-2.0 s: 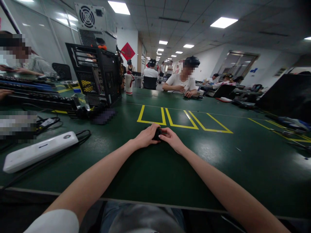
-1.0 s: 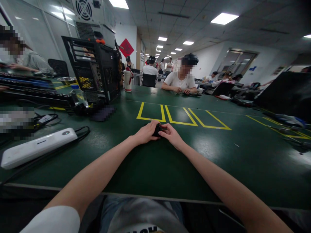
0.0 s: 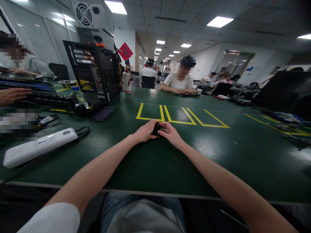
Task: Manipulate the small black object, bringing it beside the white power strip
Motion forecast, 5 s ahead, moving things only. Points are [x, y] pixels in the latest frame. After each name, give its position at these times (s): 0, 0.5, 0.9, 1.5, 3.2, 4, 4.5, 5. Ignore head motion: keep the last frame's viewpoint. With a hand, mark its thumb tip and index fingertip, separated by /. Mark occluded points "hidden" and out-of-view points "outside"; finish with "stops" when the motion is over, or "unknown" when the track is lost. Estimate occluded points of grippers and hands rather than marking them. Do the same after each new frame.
small black object: [156, 129] [156, 129] [156, 129] [154, 127] [48, 160] [111, 146] [160, 128] [160, 131]
left hand: [159, 137]/[160, 124] [158, 137]/[159, 124] [157, 137]/[160, 124] [158, 133]/[155, 123] [59, 161]/[65, 149] [114, 151]/[116, 141] [163, 133]/[164, 122] [163, 140]/[164, 123]
right hand: [160, 132]/[160, 126] [159, 133]/[160, 125] [161, 135]/[160, 128] [163, 135]/[164, 128] [230, 159]/[231, 155] [190, 161]/[187, 155] [162, 124]/[161, 125] [163, 132]/[162, 126]

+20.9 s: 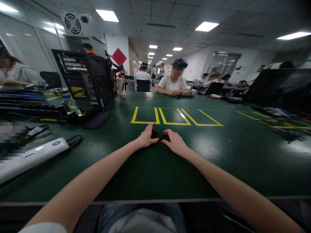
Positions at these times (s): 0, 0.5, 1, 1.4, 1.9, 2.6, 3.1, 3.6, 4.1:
small black object: [154, 134] [125, 208] [105, 214] [42, 172] [42, 174] [117, 144] [153, 127] [151, 134] [152, 133]
left hand: [158, 139]/[156, 122] [131, 229]/[148, 207] [110, 222]/[120, 210] [53, 169]/[59, 157] [55, 172]/[55, 164] [122, 150]/[122, 141] [156, 133]/[154, 122] [153, 140]/[156, 126] [155, 140]/[156, 126]
right hand: [162, 141]/[163, 133] outside/[143, 183] [142, 224]/[146, 174] [223, 160]/[224, 156] [217, 162]/[218, 158] [192, 158]/[191, 154] [154, 125]/[155, 125] [155, 135]/[154, 129] [154, 133]/[155, 129]

